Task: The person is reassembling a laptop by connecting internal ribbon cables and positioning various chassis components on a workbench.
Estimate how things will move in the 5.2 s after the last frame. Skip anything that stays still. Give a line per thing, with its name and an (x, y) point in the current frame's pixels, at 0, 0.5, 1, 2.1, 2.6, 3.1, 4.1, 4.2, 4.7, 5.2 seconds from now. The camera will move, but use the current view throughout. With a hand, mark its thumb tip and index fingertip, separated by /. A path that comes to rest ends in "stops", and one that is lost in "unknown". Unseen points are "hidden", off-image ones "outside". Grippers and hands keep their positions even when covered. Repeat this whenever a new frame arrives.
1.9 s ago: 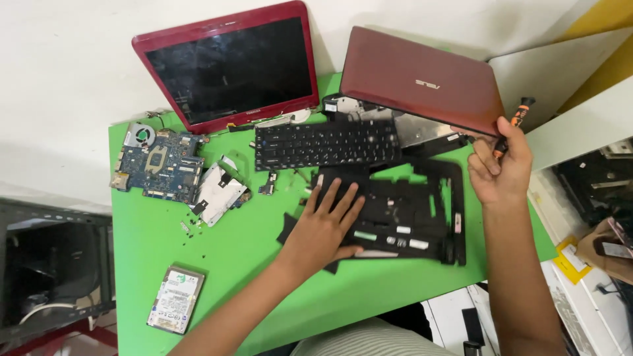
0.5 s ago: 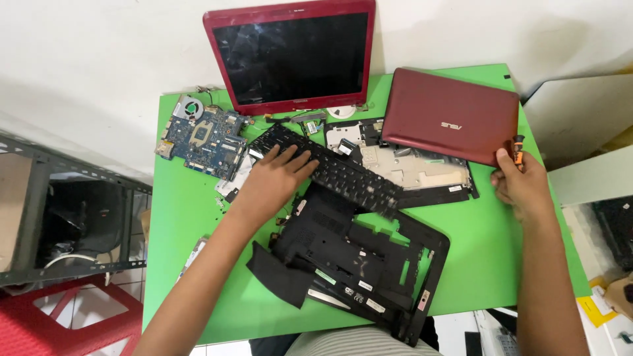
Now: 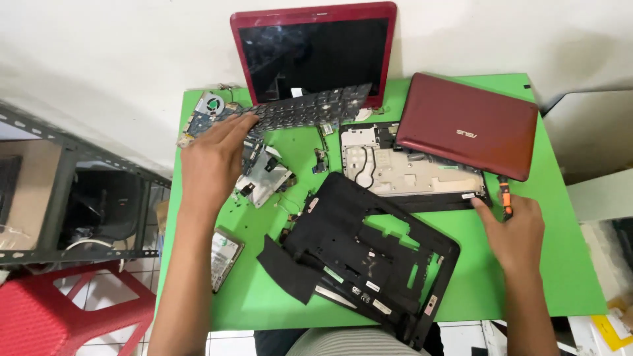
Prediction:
black laptop keyboard: (297, 111) (275, 147) (277, 158) (277, 158) (277, 158) (277, 158) (277, 158) (277, 158) (277, 158) hidden
black laptop bottom chassis: (371, 254) (371, 254) (365, 253) (334, 257) (298, 181) (230, 139) (349, 159) (351, 160) (446, 120) (293, 159)
silver palmrest with keyboard: (413, 166) (413, 166) (393, 173) (412, 176) (490, 184) (347, 143) (310, 149) stops
orange and black screwdriver: (505, 198) (503, 194) (467, 203) (505, 203) outside (442, 160) (456, 196) (458, 200) (518, 190) (387, 181)
left hand: (239, 134)/(257, 119) (248, 155)/(260, 142) (307, 208)/(298, 172) (247, 222)/(255, 185) (225, 187)/(229, 154) (188, 170)/(204, 156) (259, 179)/(252, 156) (267, 180)/(262, 160) (280, 225)/(258, 195) (218, 175)/(212, 161)
right hand: (476, 201)/(499, 199) (490, 202)/(485, 204) (453, 211)/(450, 212) (478, 224)/(507, 246) (586, 243)/(593, 240) (427, 183)/(433, 184) (466, 212)/(417, 198) (446, 215)/(424, 202) (504, 187)/(493, 191) (388, 188)/(380, 191)

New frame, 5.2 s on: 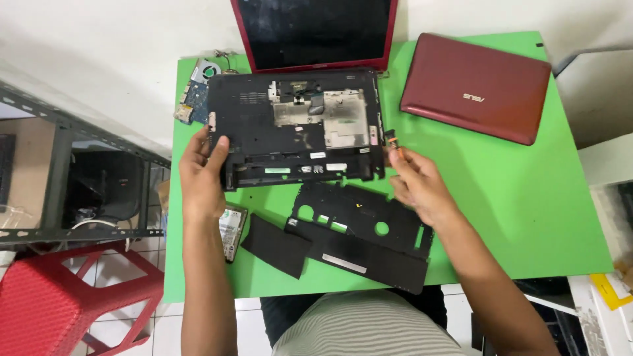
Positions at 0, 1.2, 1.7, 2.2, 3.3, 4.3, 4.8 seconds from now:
black laptop bottom chassis: (295, 127) (282, 124) (279, 124) (274, 115) (323, 167) (378, 220) (358, 216)
flat black panel with holes: (358, 235) (358, 235) (384, 242) (463, 122) (474, 86) stops
orange and black screwdriver: (394, 144) (381, 190) (399, 197) (512, 126) (482, 162) (409, 257) (415, 301)
left hand: (219, 143)/(211, 129) (205, 146)/(199, 131) (202, 147)/(199, 135) (200, 142)/(207, 132) (352, 250)/(382, 252) (294, 220)/(294, 230) (283, 213)/(277, 223)
right hand: (394, 151)/(386, 155) (379, 204)/(384, 184) (397, 214)/(397, 201) (491, 142)/(489, 134) (462, 171)/(453, 144) (396, 272)/(395, 270) (420, 323)/(402, 315)

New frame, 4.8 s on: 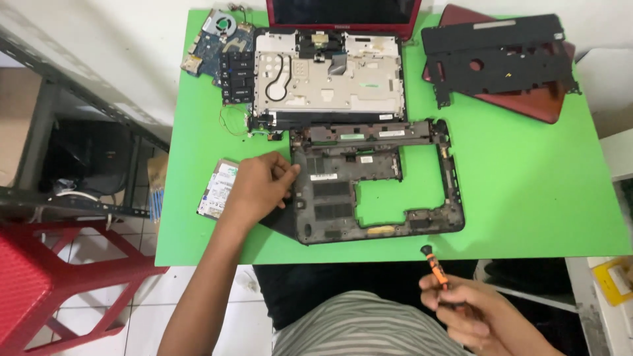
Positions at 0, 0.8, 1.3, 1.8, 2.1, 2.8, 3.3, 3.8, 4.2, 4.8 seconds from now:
black laptop keyboard: (237, 77) (237, 77) (237, 77) (237, 77) (237, 77) (305, 74) (305, 76) (309, 73) (299, 54) (411, 64)
silver palmrest with keyboard: (328, 79) (331, 84) (333, 57) outside outside (489, 37) (503, 47) (495, 49) (480, 26) (480, 26)
orange and black screwdriver: (436, 270) (405, 133) (421, 138) (436, 118) (442, 111) (540, 87) (515, 78) (490, 95) (467, 98) (487, 78)
left hand: (297, 169)/(290, 180) (284, 136)/(287, 89) (287, 75)/(289, 59) (173, 39)/(192, 42) (204, 33)/(232, 45) (264, 86)/(261, 77) (259, 101)/(243, 72) (238, 70)/(225, 59) (235, 64)/(226, 43) (330, 115)/(331, 88)
right hand: (442, 292)/(422, 285) (395, 154)/(401, 126) (414, 136)/(415, 125) (431, 116)/(428, 106) (427, 110)/(424, 91) (509, 70)/(506, 76) (485, 83)/(503, 96) (477, 89)/(476, 131) (445, 99)/(432, 115) (463, 78)/(465, 90)

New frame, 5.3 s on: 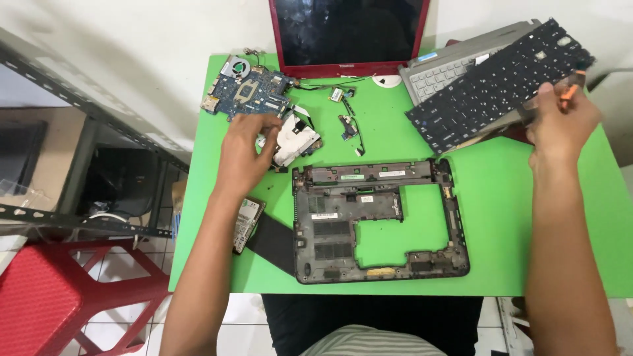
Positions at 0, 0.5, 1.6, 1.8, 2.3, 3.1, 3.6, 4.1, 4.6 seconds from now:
black laptop keyboard: (500, 87) (486, 86) (491, 86) stops
orange and black screwdriver: (571, 92) (457, 120) (459, 125) (459, 125) (445, 136) (424, 149) (404, 147) (409, 153) (413, 152)
metal hard drive caddy: (295, 138) (291, 135) (270, 99) (272, 97) (316, 93) (387, 145) (387, 125) (379, 134) (384, 135)
small black speaker with wire: hidden hidden (268, 159) (268, 159) hidden hidden (298, 165) (276, 179) hidden
left hand: (275, 130)/(281, 127) (290, 162)/(275, 145) (244, 112)/(255, 115) (254, 115)/(259, 116) (290, 112)/(295, 104) (354, 147)/(350, 123) (305, 155)/(306, 152) (297, 143)/(290, 139) (275, 113)/(269, 111)
right hand: (545, 85)/(547, 95) (429, 138)/(452, 109) (448, 126)/(441, 119) (447, 127)/(441, 121) (430, 131)/(430, 137) (416, 152)/(416, 152) (397, 153)/(401, 143) (399, 157)/(400, 146) (403, 154)/(401, 146)

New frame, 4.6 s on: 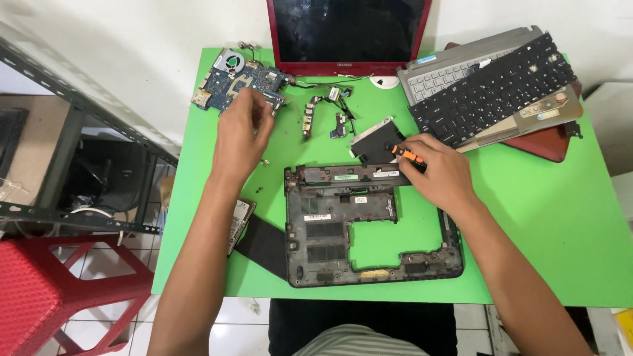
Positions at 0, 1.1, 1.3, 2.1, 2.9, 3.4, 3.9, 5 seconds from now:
orange and black screwdriver: (410, 156) (409, 152) (409, 154) (413, 154) (418, 152) (405, 146) (407, 147) (406, 22)
metal hard drive caddy: (379, 142) (379, 142) (379, 142) (379, 142) (379, 142) (386, 138) (387, 141) (391, 145)
blue motherboard with fan: (240, 83) (240, 89) (242, 91) (246, 93) (237, 96) (243, 99) stops
red-framed laptop screen: (347, 30) (347, 30) (347, 30) (347, 30) (347, 30) (347, 30) (347, 30) (318, 57)
left hand: (270, 112)/(264, 109) (266, 122)/(215, 97) (260, 121)/(212, 95) (205, 95)/(209, 99) (190, 104)/(197, 111) (201, 109)/(208, 110) stops
right hand: (400, 158)/(399, 150) (401, 159)/(401, 150) (400, 158)/(401, 149) (404, 156)/(400, 147) (406, 154)/(408, 148) (399, 150)/(401, 143) (402, 151)/(401, 145) (385, 34)/(409, 39)

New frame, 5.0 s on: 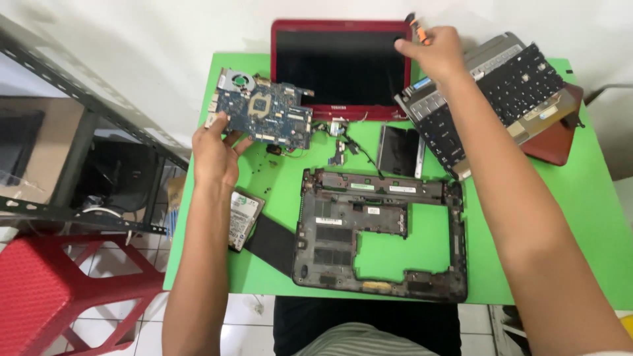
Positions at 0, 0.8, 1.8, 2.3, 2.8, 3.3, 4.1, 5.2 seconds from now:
black laptop keyboard: (494, 104) (494, 104) (494, 104) (494, 104) (486, 105) (508, 89) (524, 87) (524, 87)
silver palmrest with keyboard: (483, 74) (483, 74) (483, 74) (483, 74) (468, 80) (496, 66) (511, 56) (541, 48)
orange and black screwdriver: (420, 33) (419, 12) (424, 10) (559, 129) (514, 133) (534, 123) (535, 134) (494, 46)
blue motherboard with fan: (261, 109) (259, 107) (288, 123) stops
red-framed laptop screen: (340, 69) (333, 47) (338, 33) (330, 34) (329, 34) (328, 32) (327, 35) (324, 8)
left hand: (223, 115)/(222, 114) (219, 114)/(216, 114) (275, 33)/(263, 26) (269, 33)/(261, 24) (269, 34)/(260, 25) (269, 34)/(260, 24) (269, 36)/(260, 28) outside
right hand: (399, 43)/(422, 48) (396, 22)/(407, 27) (405, 13)/(408, 16) (522, 123)/(536, 118) (486, 133)/(495, 143) (504, 116)/(513, 128) (503, 133)/(511, 124) unknown

